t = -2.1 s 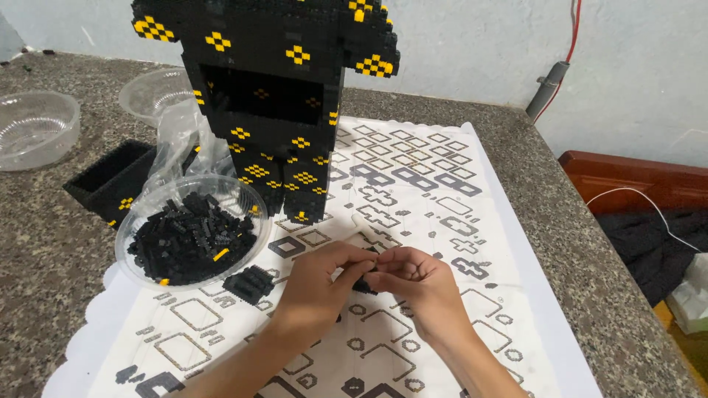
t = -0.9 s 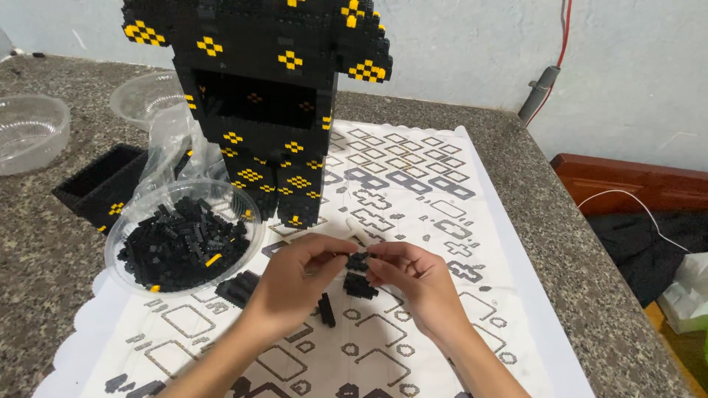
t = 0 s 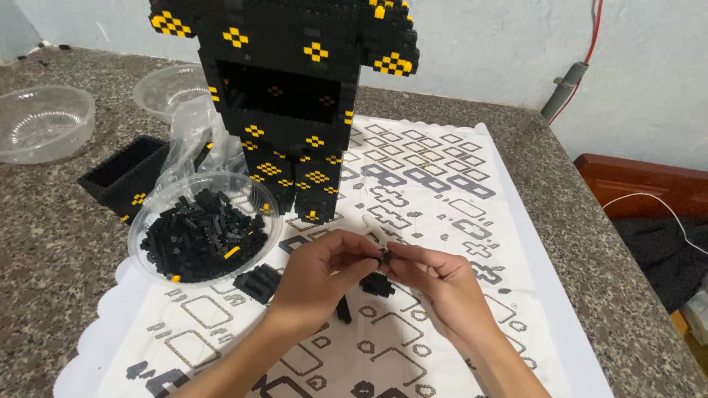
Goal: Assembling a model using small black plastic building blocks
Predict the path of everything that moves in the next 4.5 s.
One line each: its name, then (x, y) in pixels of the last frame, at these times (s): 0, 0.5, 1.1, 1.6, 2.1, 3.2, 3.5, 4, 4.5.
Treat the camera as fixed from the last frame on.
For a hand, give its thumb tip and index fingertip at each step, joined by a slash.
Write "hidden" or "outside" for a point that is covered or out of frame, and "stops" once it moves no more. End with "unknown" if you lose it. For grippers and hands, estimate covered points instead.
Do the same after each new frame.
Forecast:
small white plastic hammer: (372, 229) (372, 229) (372, 229) (372, 229) (361, 235) (398, 236) (390, 240) (386, 243) (389, 236)
left hand: (373, 264)/(376, 255) (375, 262)/(376, 254) (375, 265)/(373, 257) (373, 261)/(377, 255) (323, 255)/(335, 255) (366, 257)/(382, 234) (356, 259)/(369, 241) (355, 262)/(369, 245) (350, 256)/(370, 239)
right hand: (395, 269)/(387, 247) (392, 267)/(385, 246) (395, 271)/(385, 250) (395, 265)/(385, 246) (408, 250)/(407, 242) (416, 258)/(405, 243) (418, 259)/(407, 240) stops

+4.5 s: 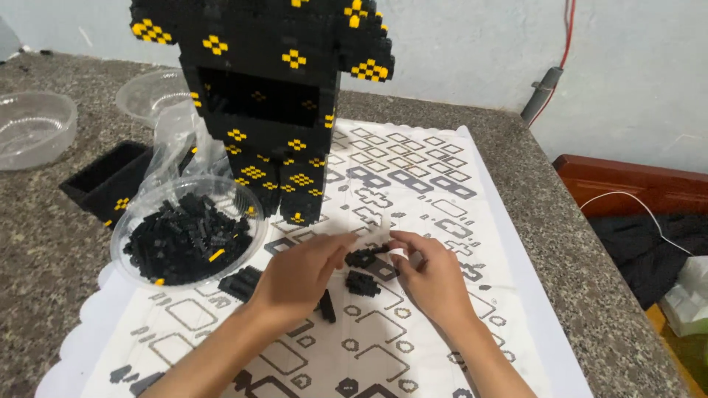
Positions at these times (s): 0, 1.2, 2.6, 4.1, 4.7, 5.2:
small white plastic hammer: (371, 237) (378, 239) (356, 250) stops
left hand: (333, 257)/(352, 240) (348, 261)/(362, 238) (212, 189)/(214, 196) (183, 223)/(207, 196) (212, 226)/(217, 221) (199, 234)/(227, 227)

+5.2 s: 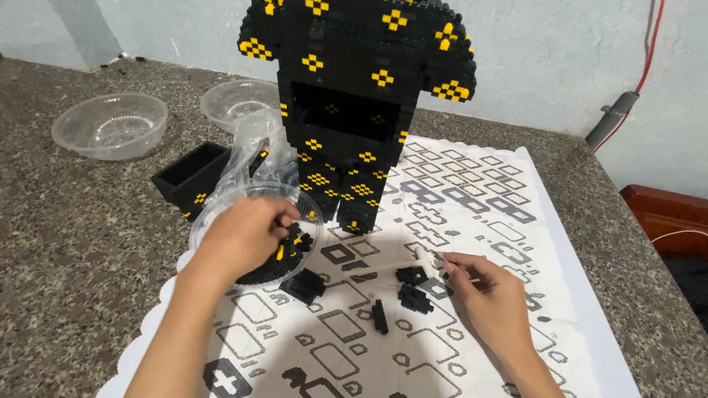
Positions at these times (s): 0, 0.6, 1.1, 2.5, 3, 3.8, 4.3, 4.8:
left hand: (272, 231)/(295, 227) (265, 242)/(293, 235) (283, 238)/(289, 239) (262, 220)/(264, 194) (250, 219)/(280, 207) (277, 236)/(291, 215) (263, 234)/(278, 241) (259, 239)/(282, 236)

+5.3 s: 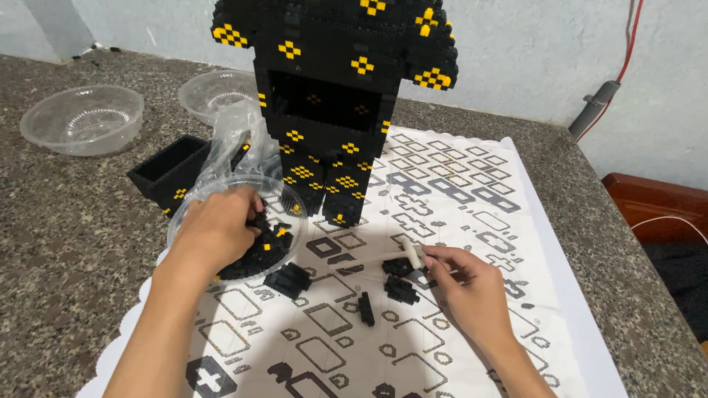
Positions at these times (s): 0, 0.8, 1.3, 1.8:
left hand: (250, 234)/(255, 214) (250, 222)/(276, 221) (251, 235)/(275, 231) (269, 237)/(282, 229)

